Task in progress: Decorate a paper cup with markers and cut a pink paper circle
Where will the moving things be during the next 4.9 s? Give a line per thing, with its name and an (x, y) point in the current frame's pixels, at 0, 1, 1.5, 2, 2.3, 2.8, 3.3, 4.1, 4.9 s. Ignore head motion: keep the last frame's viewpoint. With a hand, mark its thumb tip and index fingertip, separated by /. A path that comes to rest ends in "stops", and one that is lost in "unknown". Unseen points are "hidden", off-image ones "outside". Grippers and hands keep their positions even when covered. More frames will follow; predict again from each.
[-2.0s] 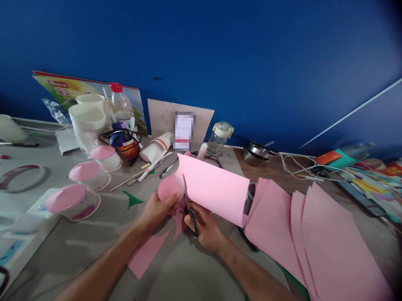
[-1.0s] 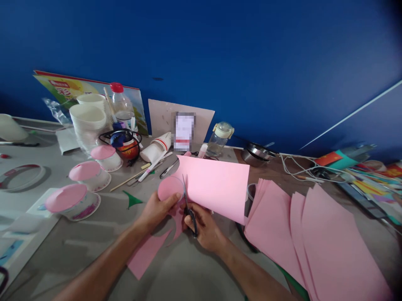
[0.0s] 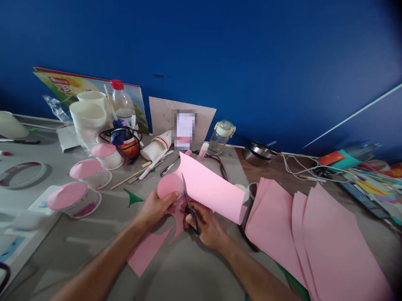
pink paper sheet with cut-outs: (209, 189) (208, 191) (208, 195) (207, 197) (207, 199) (210, 207) (210, 207) (210, 207) (215, 189)
left hand: (180, 192)/(174, 200) (178, 191)/(171, 201) (176, 192)/(169, 201) (176, 192)/(169, 201) (177, 193)/(169, 201) (180, 197)/(177, 200) (177, 200)/(174, 204) (178, 193)/(172, 203) (178, 194)/(172, 202)
right hand: (184, 212)/(180, 213) (187, 214)/(178, 214) (190, 213)/(178, 217) (189, 214)/(179, 217) (190, 213)/(180, 216) (188, 213)/(184, 223) (191, 213)/(179, 218) (191, 213)/(181, 217) (208, 201)/(186, 216)

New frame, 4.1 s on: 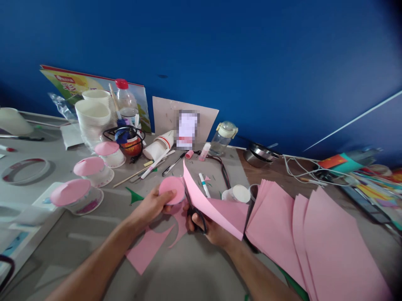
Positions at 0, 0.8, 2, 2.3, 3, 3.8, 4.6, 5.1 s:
black-handled scissors: (192, 208) (196, 204) (196, 205) (194, 205) (200, 212) hidden (177, 182) (179, 182)
pink paper circle: (171, 191) (172, 191) (173, 189) (174, 190) (171, 189) (155, 183) (146, 173) (145, 173)
pink paper sheet with cut-outs: (211, 207) (217, 189) (216, 195) (216, 194) (217, 188) (181, 163) (178, 163) (178, 164)
left hand: (179, 193)/(173, 202) (180, 193)/(174, 201) (181, 192)/(181, 196) (182, 194)/(176, 204) (177, 189)/(176, 201) (163, 182)/(169, 188) (155, 170)/(154, 172) (154, 170)/(152, 171)
right hand: (192, 212)/(182, 217) (209, 201)/(188, 215) (199, 213)/(181, 222) (195, 213)/(187, 230) (210, 213)/(182, 220) unknown

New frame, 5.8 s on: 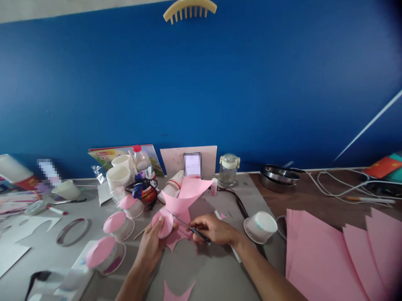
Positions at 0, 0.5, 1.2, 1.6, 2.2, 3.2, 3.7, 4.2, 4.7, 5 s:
pink paper sheet with cut-outs: (185, 199) (189, 195) (191, 197) (191, 199) stops
left hand: (169, 216)/(169, 221) (171, 221)/(174, 224) (167, 221)/(172, 226) (168, 220)/(172, 228) (168, 220)/(171, 227) (167, 221)/(171, 229) (166, 223)/(167, 232) stops
right hand: (189, 237)/(188, 237) (187, 238)/(182, 235) (186, 238)/(183, 237) (187, 238)/(183, 237) (184, 239)/(184, 238) (183, 237)/(184, 240) (186, 241)/(184, 243) (186, 241)/(185, 245) (186, 241)/(186, 246) (186, 236)/(186, 237)

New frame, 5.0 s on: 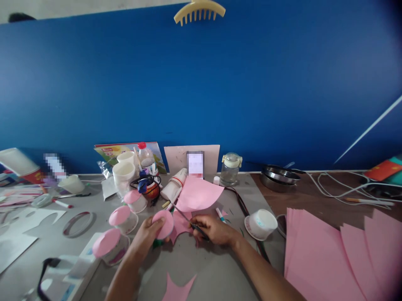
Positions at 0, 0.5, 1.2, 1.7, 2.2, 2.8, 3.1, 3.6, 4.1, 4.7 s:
black-handled scissors: (190, 222) (197, 208) (213, 200) (254, 198) (186, 219) (183, 227) (183, 225) (183, 226) (182, 225) (190, 216)
pink paper circle: (163, 224) (163, 215) (164, 217) (156, 213) (164, 210) stops
pink paper sheet with cut-outs: (195, 198) (199, 197) (196, 194) (202, 210) stops
left hand: (168, 217)/(168, 227) (169, 212)/(169, 212) (168, 213)/(165, 212) (153, 209)/(152, 207) (168, 212)/(164, 212) (172, 213)/(166, 217) (173, 213)/(167, 217) (172, 214)/(167, 216) (172, 213)/(167, 216) (170, 215)/(164, 215)
right hand: (189, 230)/(189, 232) (204, 216)/(191, 210) (208, 205)/(205, 194) (241, 215)/(225, 186) (177, 228)/(178, 215) (180, 236)/(180, 235) (180, 235)/(181, 235) (180, 234)/(179, 232) (181, 234)/(179, 232) (188, 224)/(188, 212)

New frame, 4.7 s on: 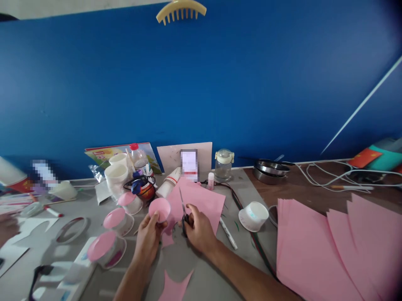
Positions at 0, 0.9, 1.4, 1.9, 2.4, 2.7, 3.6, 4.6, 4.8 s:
pink paper circle: (160, 210) (176, 212) (187, 223) (191, 227) (177, 215) (177, 215) (180, 216) (176, 212) (173, 211)
white marker with teal band: (227, 232) (227, 232) (227, 232) (227, 232) (225, 228) (223, 225) (227, 206) (231, 221) (231, 221)
left hand: (165, 214)/(160, 214) (179, 218)/(175, 213) (190, 231)/(186, 217) (192, 231)/(187, 228) (179, 216)/(175, 220) (179, 216)/(175, 222) (181, 218)/(178, 223) (177, 216)/(167, 205) (174, 214)/(166, 205)
right hand: (184, 222)/(183, 210) (190, 219)/(192, 216) (198, 216)/(197, 207) (204, 220)/(202, 210) (225, 219)/(220, 211) (225, 228)/(224, 213) (229, 217)/(228, 201) (203, 222)/(199, 217) (193, 221)/(194, 217)

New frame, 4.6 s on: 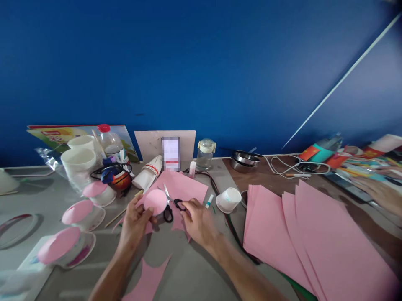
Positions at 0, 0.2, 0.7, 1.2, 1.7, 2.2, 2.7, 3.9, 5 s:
black-handled scissors: (170, 201) (169, 203) (173, 205) (179, 207) (186, 205) (188, 201) (184, 204) (186, 205) (173, 224)
pink paper circle: (155, 201) (152, 200) (152, 201) (155, 202) (153, 201) (169, 209) (171, 219) (170, 215) (148, 197)
left hand: (156, 205)/(145, 195) (154, 203)/(144, 195) (153, 203)/(145, 195) (156, 205)/(150, 197) (154, 204)/(148, 198) (169, 211)/(161, 200) (174, 217)/(171, 211) (173, 213)/(169, 211) (152, 203)/(151, 204)
right hand: (183, 209)/(179, 204) (172, 209)/(174, 205) (177, 213)/(180, 207) (182, 213)/(183, 204) (186, 221)/(180, 208) (178, 215)/(183, 200) (175, 218)/(180, 204) (178, 218)/(181, 204) (169, 240)/(169, 229)

